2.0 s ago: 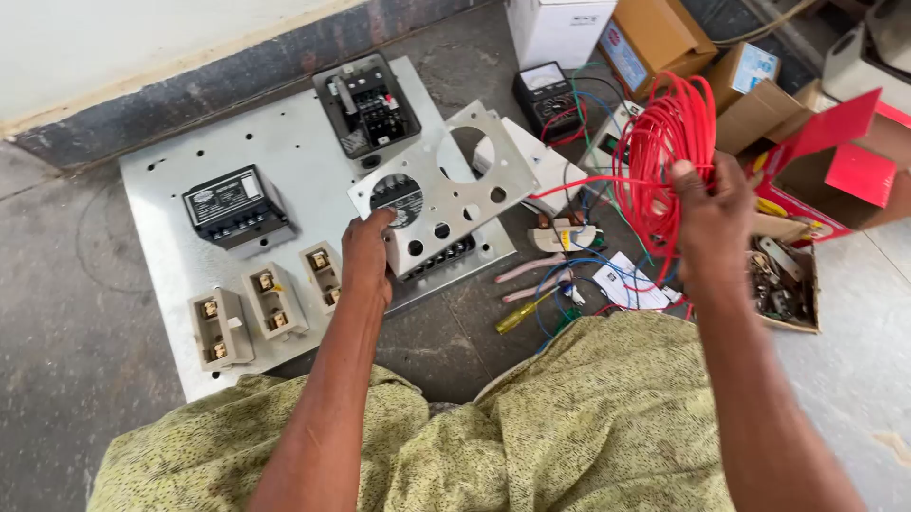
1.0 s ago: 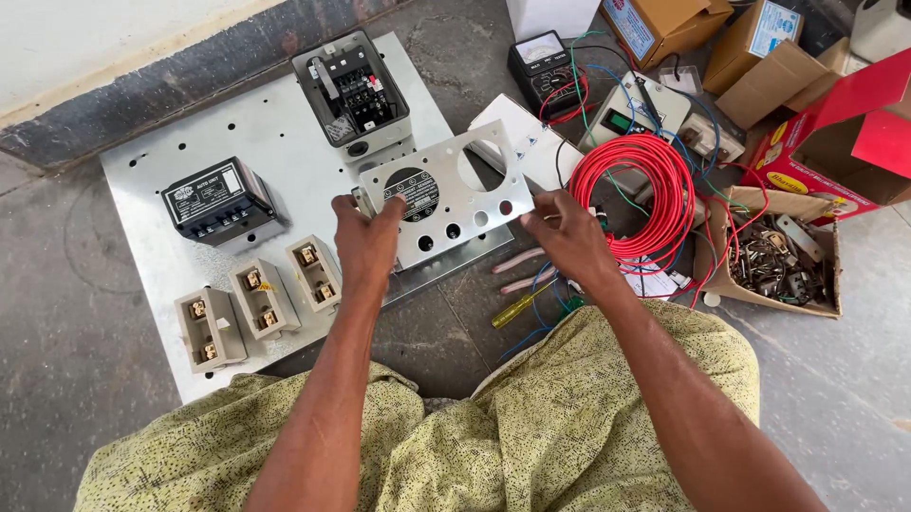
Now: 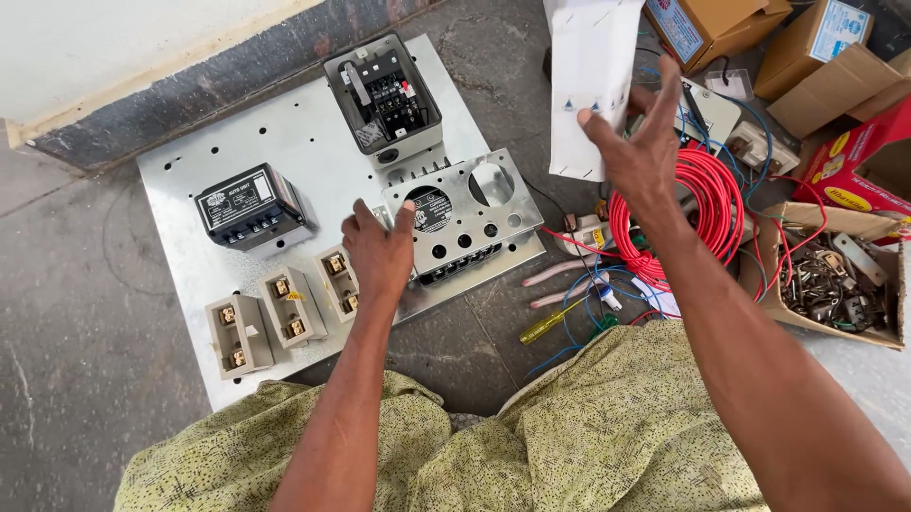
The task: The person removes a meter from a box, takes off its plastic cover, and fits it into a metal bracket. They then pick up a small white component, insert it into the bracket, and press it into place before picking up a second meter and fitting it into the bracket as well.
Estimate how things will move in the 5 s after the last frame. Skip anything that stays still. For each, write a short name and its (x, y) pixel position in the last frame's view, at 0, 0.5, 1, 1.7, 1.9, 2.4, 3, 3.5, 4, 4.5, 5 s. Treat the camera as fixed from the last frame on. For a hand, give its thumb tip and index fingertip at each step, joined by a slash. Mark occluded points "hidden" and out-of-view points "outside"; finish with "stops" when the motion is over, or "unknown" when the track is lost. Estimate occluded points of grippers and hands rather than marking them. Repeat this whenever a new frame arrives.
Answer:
small white cardboard box: (591, 85) (462, 256) (476, 243) (500, 235) (516, 230) (483, 236) (510, 247) (522, 290) (456, 270) (447, 279) (453, 280)
square analog voltmeter: hidden hidden hidden (488, 263) (498, 257) (466, 259) (526, 272) (556, 277) (490, 223) (486, 227) (490, 233)
square analog ammeter: hidden hidden hidden (485, 193) (506, 184) (500, 194) (520, 203) (489, 263) (430, 255) (428, 265) (433, 273)
left hand: (412, 204)/(354, 200) (477, 262)/(432, 229) (506, 255)/(432, 200) (421, 225)/(430, 219) (434, 253)/(401, 214) (446, 260)/(439, 231) (522, 329)/(471, 249) (488, 267)/(445, 185) (413, 236)/(408, 217) (414, 248)/(399, 228) (415, 253)/(400, 236)
right hand: (582, 120)/(667, 58) (486, 291)/(516, 205) (474, 293)/(519, 207) (545, 252)/(567, 203) (563, 253)/(576, 204) (505, 236)/(544, 204) (545, 223)/(565, 185) (525, 226)/(510, 199) (489, 231)/(519, 230) (473, 260)/(526, 204) (482, 240)/(531, 221)

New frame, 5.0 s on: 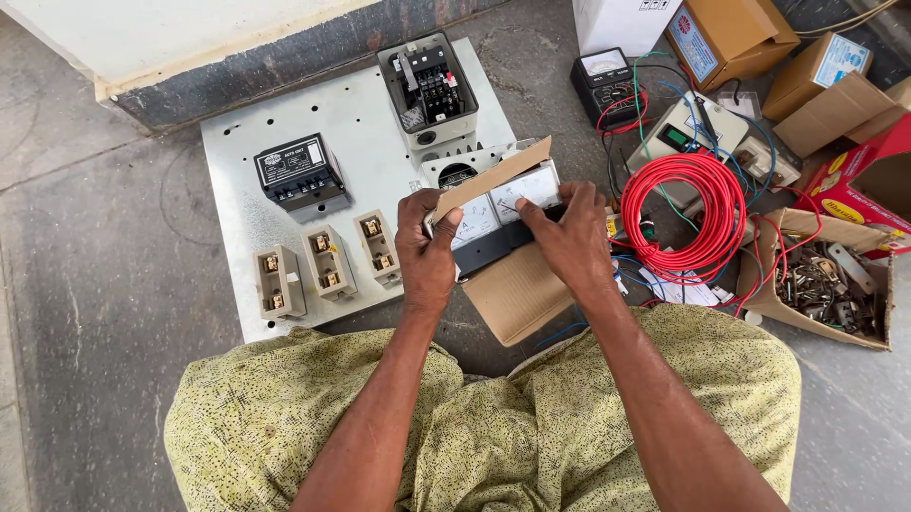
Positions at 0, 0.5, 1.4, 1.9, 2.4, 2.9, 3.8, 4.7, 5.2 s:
small white cardboard box: (498, 225) (488, 211) (477, 202) (465, 204) (460, 207) (454, 211) (495, 201) (524, 155) (529, 164)
square analog voltmeter: (527, 202) (519, 197) (539, 187) (534, 195) (550, 189) (571, 190) (594, 180) (575, 163) (585, 141)
square analog ammeter: (473, 232) (455, 221) (450, 219) (445, 220) (446, 224) (457, 223) (474, 222) (478, 209) (493, 210)
left hand: (461, 210)/(447, 196) (433, 203)/(429, 175) (429, 200)/(424, 175) (421, 200)/(417, 175) (419, 201)/(417, 176) (422, 212)/(424, 171) (438, 217)/(441, 181) (449, 180)/(449, 163) (462, 202)/(465, 163)
right hand: (521, 206)/(565, 196) (536, 189)/(550, 182) (568, 169)/(560, 170) (569, 184)/(567, 176) (588, 168)/(579, 169) (606, 166)/(589, 160) (628, 157)/(604, 152) (582, 149)/(593, 144) (593, 161)/(588, 163)

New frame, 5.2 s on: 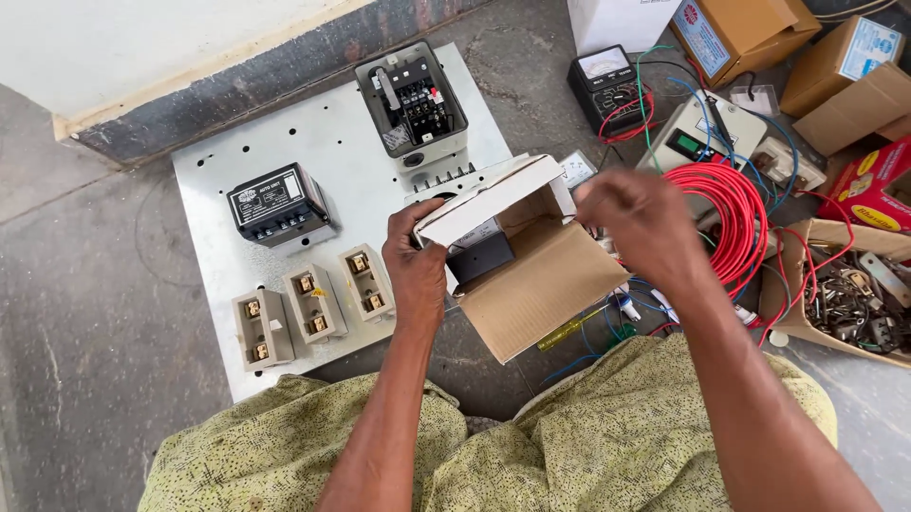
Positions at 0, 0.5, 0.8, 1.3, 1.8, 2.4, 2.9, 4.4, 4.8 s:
metal bracket with round holes: (470, 202) (470, 202) (470, 202) (470, 202) (470, 202) (470, 202) (472, 216) (494, 301) (496, 297)
small white cardboard box: (507, 242) (493, 246) (501, 240) (555, 244) (625, 191) (597, 134) stops
square analog ammeter: (477, 250) (497, 228) (582, 167) (662, 197) (702, 193) (693, 183) (596, 223) (552, 269) (557, 263)
left hand: (443, 244)/(442, 202) (449, 225)/(435, 209) (437, 220)/(429, 205) (501, 212)/(492, 196) (578, 164)/(566, 152) (536, 183)/(517, 133) (481, 274)/(480, 179) (524, 358)/(506, 260) (526, 357)/(502, 259)
right hand: (583, 198)/(577, 197) (510, 230)/(530, 224) (614, 157)/(596, 148) (705, 176)/(680, 167) (731, 177)/(731, 161) (704, 183)/(729, 158) (623, 218)/(619, 196) (575, 263)/(573, 241) (598, 250)/(577, 241)

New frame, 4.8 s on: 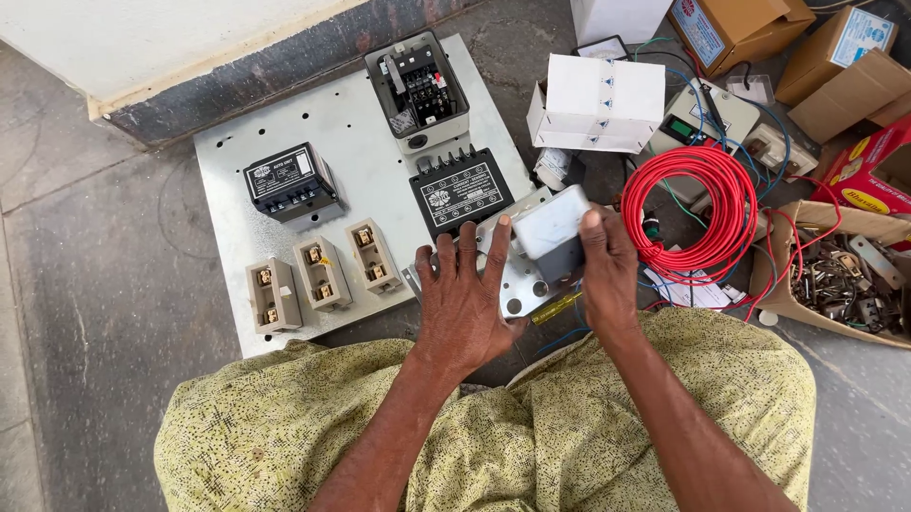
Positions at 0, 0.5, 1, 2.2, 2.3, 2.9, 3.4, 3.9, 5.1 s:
metal bracket with round holes: (494, 262) (475, 252) (455, 213) (446, 212) stops
square analog ammeter: (555, 233) (569, 217) (551, 228) (488, 294) (490, 300) (492, 303) (483, 308) (485, 302) (485, 299)
left hand: (522, 322)/(500, 223) (492, 313)/(471, 221) (460, 265)/(453, 182) (487, 345)/(491, 252) (486, 347)/(495, 255) (483, 352)/(492, 260) (478, 353)/(489, 269) (479, 349)/(485, 263) (477, 348)/(484, 258)
right hand: (593, 220)/(576, 214) (601, 212)/(586, 215) (577, 227)/(563, 224) (507, 279)/(505, 268) (504, 283)/(502, 270) (504, 279)/(500, 275) (497, 291)/(496, 278) (500, 284)/(499, 277) (502, 279)/(499, 272)

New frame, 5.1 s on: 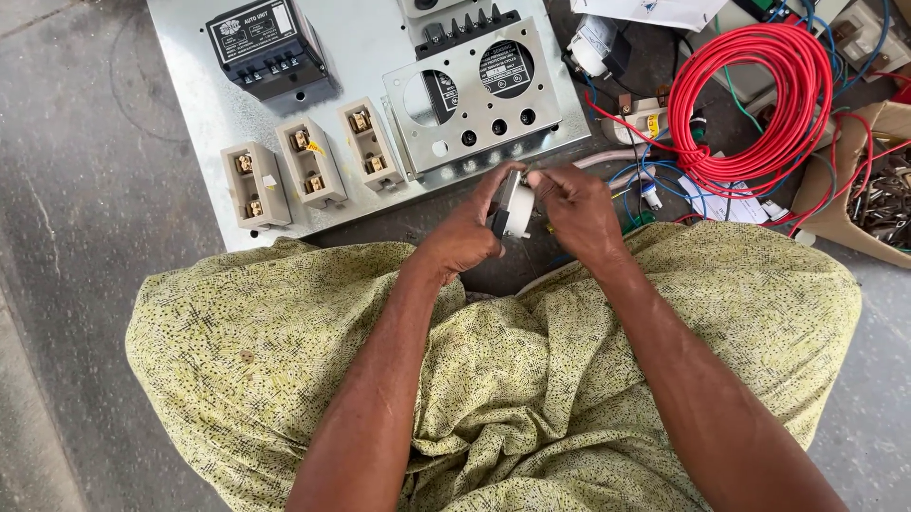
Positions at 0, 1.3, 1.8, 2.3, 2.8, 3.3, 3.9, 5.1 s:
square analog ammeter: (511, 205) (509, 208) (506, 208) (506, 206) (504, 208) (504, 205) (493, 202) (499, 222)
left hand: (501, 257)/(513, 159) (502, 256)/(511, 162) (500, 255)/(508, 162) (498, 254)/(505, 162) (492, 254)/(506, 163) (491, 250)/(505, 160) (491, 242)/(470, 164) (503, 225)/(491, 188)
right hand: (531, 183)/(528, 176) (522, 189)/(525, 179) (522, 191)/(523, 178) (522, 189)/(524, 176) (519, 193)/(518, 179) (517, 194)/(519, 179) (535, 200)/(530, 196) (503, 211)/(503, 196)

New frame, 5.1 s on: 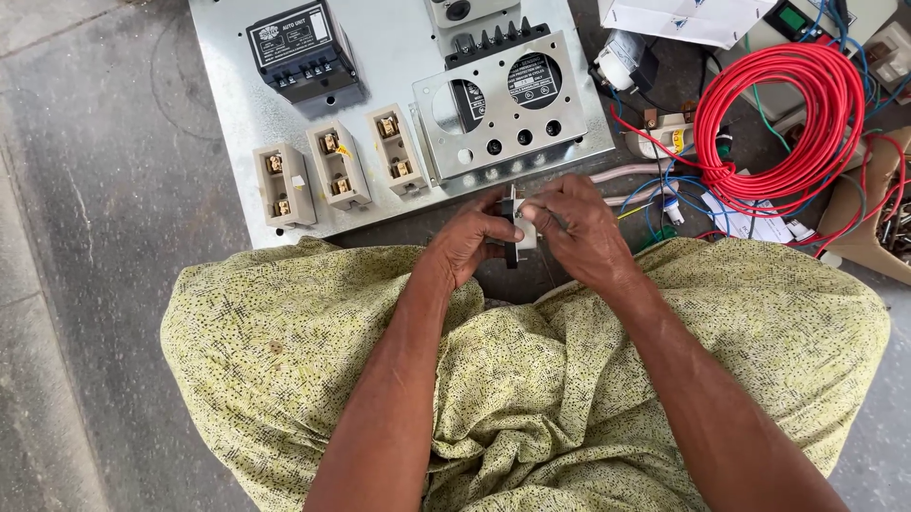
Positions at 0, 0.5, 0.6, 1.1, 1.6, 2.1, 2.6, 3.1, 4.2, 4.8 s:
square analog ammeter: (518, 228) (517, 227) (515, 229) (517, 227) (518, 224) (516, 225) (518, 224) (503, 217) (492, 206) (491, 204)
left hand: (523, 231)/(511, 193) (519, 231)/(512, 192) (519, 232)/(510, 192) (522, 233)/(506, 191) (521, 231)/(505, 191) (521, 234)/(510, 190) (524, 231)/(511, 191) (493, 211)/(505, 188) (462, 180)/(491, 183) (462, 176)/(501, 179)
right hand: (523, 217)/(525, 203) (518, 224)/(521, 199) (516, 224)/(520, 204) (522, 222)/(525, 208) (523, 227)/(526, 205) (521, 223)/(530, 207) (527, 225)/(536, 210) (546, 227)/(549, 227) (514, 237)/(526, 235) (534, 223)/(539, 201)

